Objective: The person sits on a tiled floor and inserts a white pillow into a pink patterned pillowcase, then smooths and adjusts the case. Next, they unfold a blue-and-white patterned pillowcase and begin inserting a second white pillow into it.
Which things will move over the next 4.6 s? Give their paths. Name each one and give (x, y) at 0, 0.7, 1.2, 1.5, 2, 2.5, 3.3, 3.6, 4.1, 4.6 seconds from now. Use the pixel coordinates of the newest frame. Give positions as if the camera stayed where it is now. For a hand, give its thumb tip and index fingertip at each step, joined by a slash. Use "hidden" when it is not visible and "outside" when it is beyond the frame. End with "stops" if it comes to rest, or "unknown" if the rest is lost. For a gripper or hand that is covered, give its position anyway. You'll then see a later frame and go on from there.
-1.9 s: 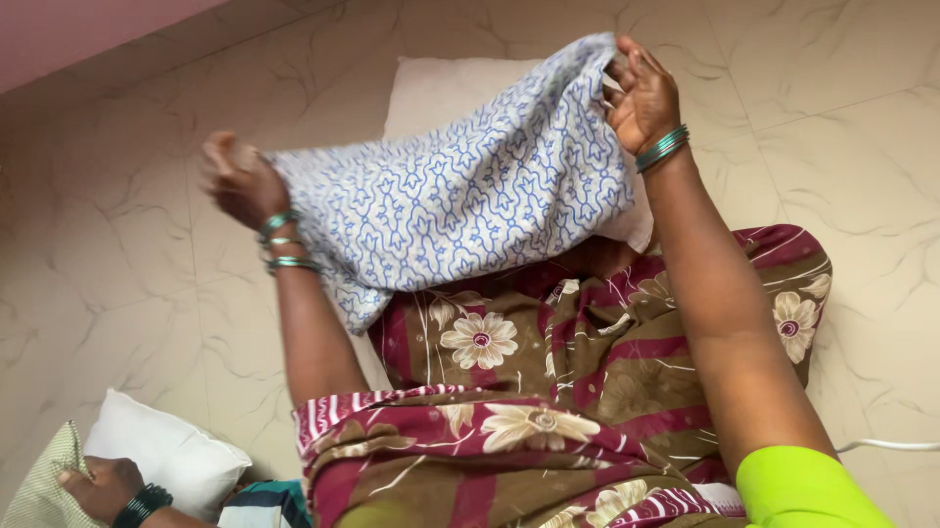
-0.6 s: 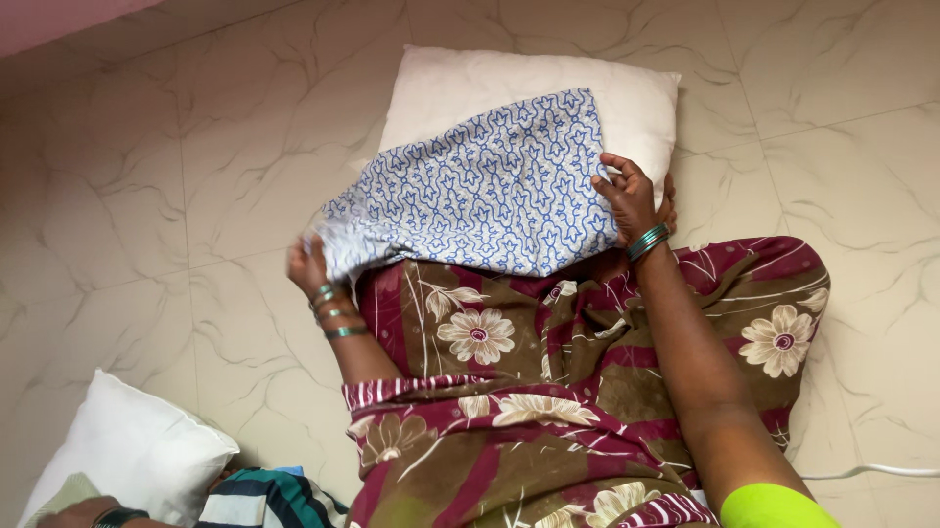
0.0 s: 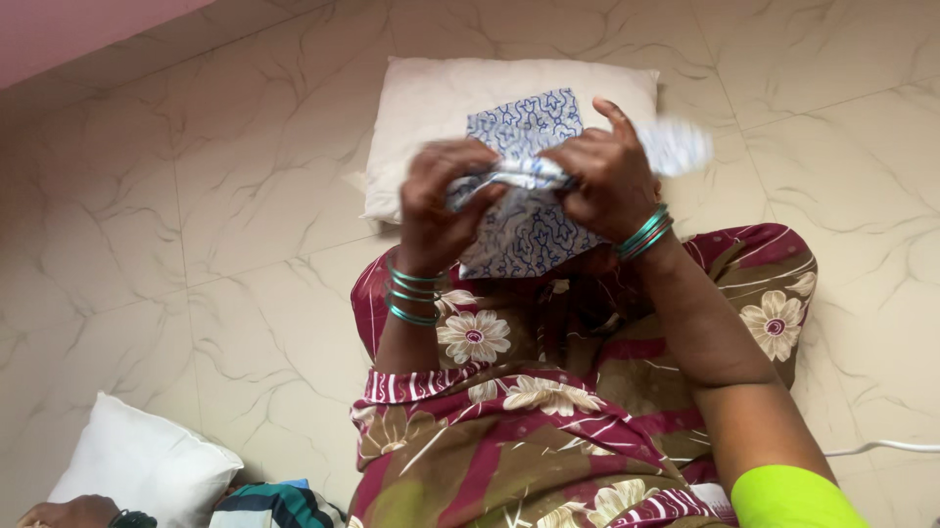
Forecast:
blue-and-white patterned pillowcase: (521, 191) (493, 180) (323, 225) (432, 249) (408, 249) (401, 248) (408, 260) (408, 260) (408, 260) (412, 247)
white pillow: (514, 135) (514, 135) (514, 135) (514, 135) (509, 128) (514, 127) (739, 207) (771, 214) (842, 210) (772, 201)
left hand: (509, 191)/(495, 160) (297, 226)/(289, 210) (181, 145)/(123, 112) (400, 183)/(390, 176) (482, 203)/(470, 184) (462, 188)/(454, 187) (527, 173)/(512, 153) (576, 182)/(557, 143) (607, 180)/(652, 144) (508, 193)/(488, 183)
right hand: (539, 166)/(534, 155) (648, 137)/(645, 139) (516, 225)/(495, 211) (515, 203)/(522, 193) (599, 155)/(666, 135) (613, 145)/(634, 129) (876, 237)/(885, 219) (889, 248)/(914, 249) (767, 146)/(868, 1) (845, 117)/(878, 81)

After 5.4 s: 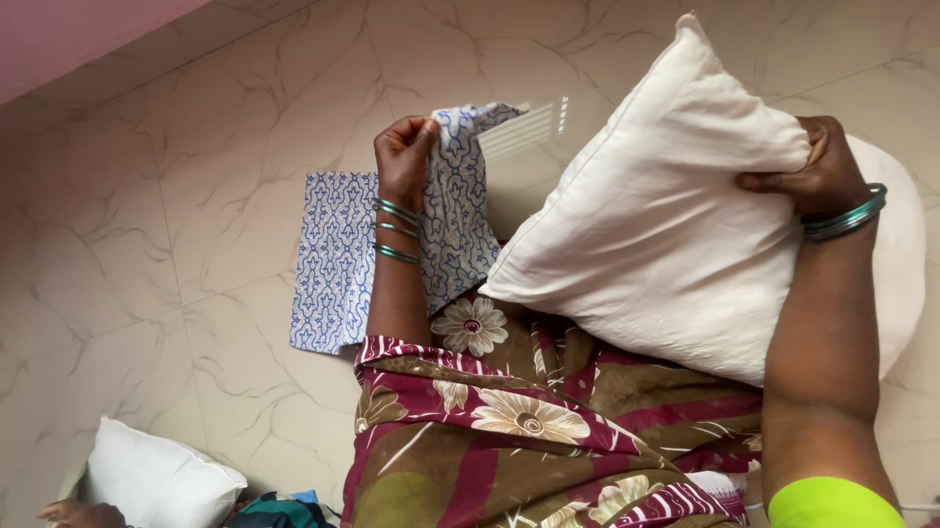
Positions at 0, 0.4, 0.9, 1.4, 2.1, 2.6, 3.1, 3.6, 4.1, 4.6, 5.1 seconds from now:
blue-and-white patterned pillowcase: (426, 235) (394, 244) (400, 247) (386, 247) (470, 141) (418, 154) (417, 167) (484, 157) (504, 143) (500, 157) (540, 142)
white pillow: (720, 235) (717, 234) (715, 229) (710, 231) (705, 241) (701, 251) (695, 269) (706, 261) (699, 256) (699, 256) (708, 234)
left hand: (436, 122)/(438, 122) (498, 137)/(501, 131) (494, 186)/(473, 179) (440, 156)/(446, 163) (453, 96)/(459, 111) (460, 156)/(475, 103) (507, 106)/(487, 120) (574, 184)/(576, 174) (492, 181)/(476, 167) (404, 215)/(399, 197) (496, 237)/(494, 227)
right hand: (742, 184)/(747, 150) (736, 183)/(743, 148) (743, 179)/(750, 151) (733, 181)/(738, 149) (714, 187)/(715, 149) (680, 195)/(676, 154) (595, 222)/(585, 175) (566, 204)/(567, 123) (586, 165)/(591, 151) (632, 142)/(633, 133) (700, 84)/(701, 76)

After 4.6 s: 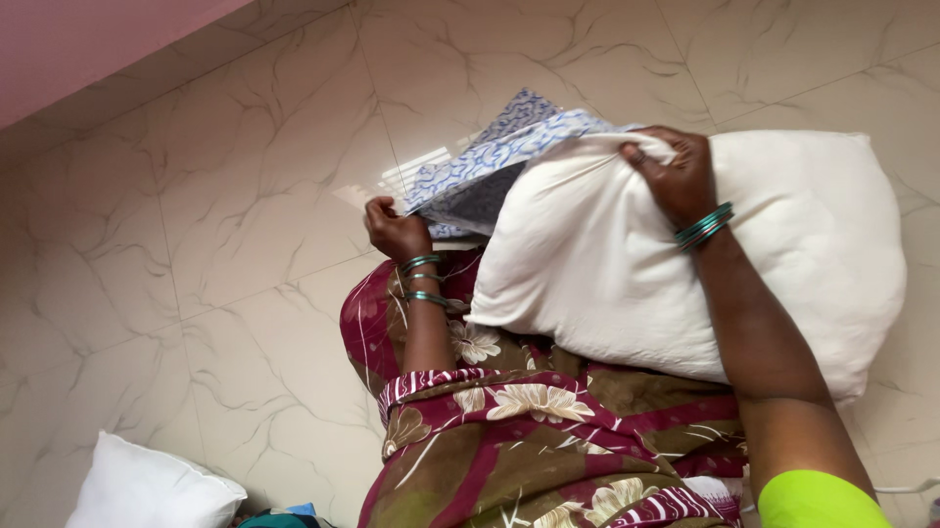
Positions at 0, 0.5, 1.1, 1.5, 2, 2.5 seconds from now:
blue-and-white patterned pillowcase: (492, 164) (531, 150) (497, 177) (518, 195) (537, 197) (512, 200)
white pillow: (690, 261) (698, 238) (708, 252) (716, 254) (714, 250) (709, 250)
left hand: (397, 222)/(391, 205) (489, 244)/(487, 233) (553, 256)/(538, 252) (596, 310)/(569, 334) (619, 330)/(597, 339) (582, 287)/(554, 286)
right hand: (622, 149)/(623, 139) (688, 91)/(688, 84) (580, 227)/(606, 123) (583, 156)/(614, 145) (601, 134)/(637, 132) (547, 184)/(579, 166)

